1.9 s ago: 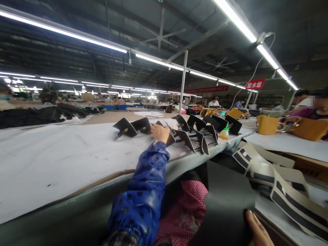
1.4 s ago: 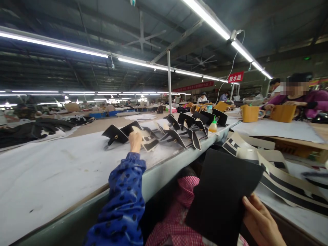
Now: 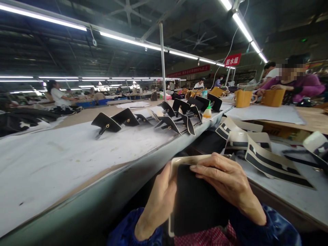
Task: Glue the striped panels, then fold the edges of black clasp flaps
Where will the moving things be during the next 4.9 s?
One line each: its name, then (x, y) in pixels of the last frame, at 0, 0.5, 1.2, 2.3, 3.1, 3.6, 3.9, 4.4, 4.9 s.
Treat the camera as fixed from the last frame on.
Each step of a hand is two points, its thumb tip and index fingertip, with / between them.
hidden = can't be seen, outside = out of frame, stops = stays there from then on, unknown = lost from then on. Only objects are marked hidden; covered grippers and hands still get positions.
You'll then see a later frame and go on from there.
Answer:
plain black leather panel: (201, 202) (202, 201) (200, 202) (189, 206) (195, 194) (195, 184) (197, 184) (193, 188) (186, 187)
black clasp flap with handle and striped beige back: (180, 163) (198, 198) (198, 199) (189, 203) (194, 191) (194, 181) (195, 181) (192, 185) (185, 185)
left hand: (181, 170)/(187, 158) (184, 174)/(189, 157) (187, 177)/(190, 156) (174, 166)/(182, 168) (170, 178)/(177, 171) (169, 180)/(178, 170) (172, 184)/(182, 170) (175, 172)/(178, 169) (168, 170)/(169, 175)
right hand: (200, 171)/(190, 168) (202, 167)/(185, 165) (201, 167)/(186, 165) (188, 171)/(177, 165) (193, 163)/(194, 160) (194, 162)/(192, 159) (195, 162)/(189, 160) (189, 161)/(184, 164) (181, 169)/(179, 164)

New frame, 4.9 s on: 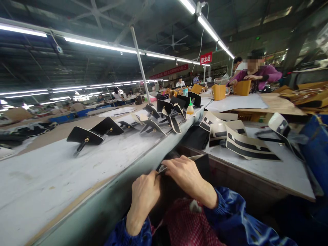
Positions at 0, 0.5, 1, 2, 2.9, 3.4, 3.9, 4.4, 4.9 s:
plain black leather panel: (174, 188) (159, 179) (171, 179) (186, 170) (191, 174) (196, 173) (195, 179) (195, 181) (194, 183)
black clasp flap with handle and striped beige back: (173, 186) (166, 155) (169, 172) (185, 168) (190, 172) (196, 172) (195, 177) (195, 179) (194, 182)
left hand: (155, 175)/(158, 179) (144, 177)/(145, 184) (147, 186)/(151, 190) (166, 169)/(171, 160) (172, 169)/(179, 162) (179, 163)/(184, 154) (182, 162)/(189, 152) (183, 164)/(189, 158) (184, 158)/(190, 158)
right hand: (168, 171)/(165, 166) (186, 149)/(188, 150) (195, 144)/(200, 146) (201, 146)/(206, 149) (200, 148)/(206, 150) (205, 145)/(210, 152) (199, 150)/(204, 159) (199, 151)/(204, 160) (196, 156)/(200, 164)

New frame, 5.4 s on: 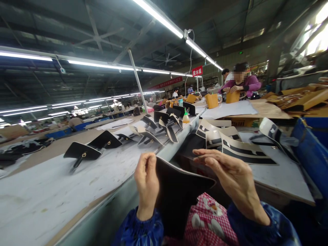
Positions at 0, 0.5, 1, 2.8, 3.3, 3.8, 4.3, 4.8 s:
black clasp flap with handle and striped beige back: (175, 193) (153, 211) (165, 198) (165, 206) (180, 195) outside hidden hidden
left hand: (154, 154)/(158, 160) (116, 158)/(146, 163) (153, 171)/(152, 164) (138, 175)/(139, 179) unknown
right hand: (201, 157)/(194, 161) (169, 180)/(173, 185) (172, 172)/(172, 172) (175, 185)/(176, 178) (207, 185)/(203, 181) outside (191, 156)/(192, 152) (195, 160)/(191, 158)

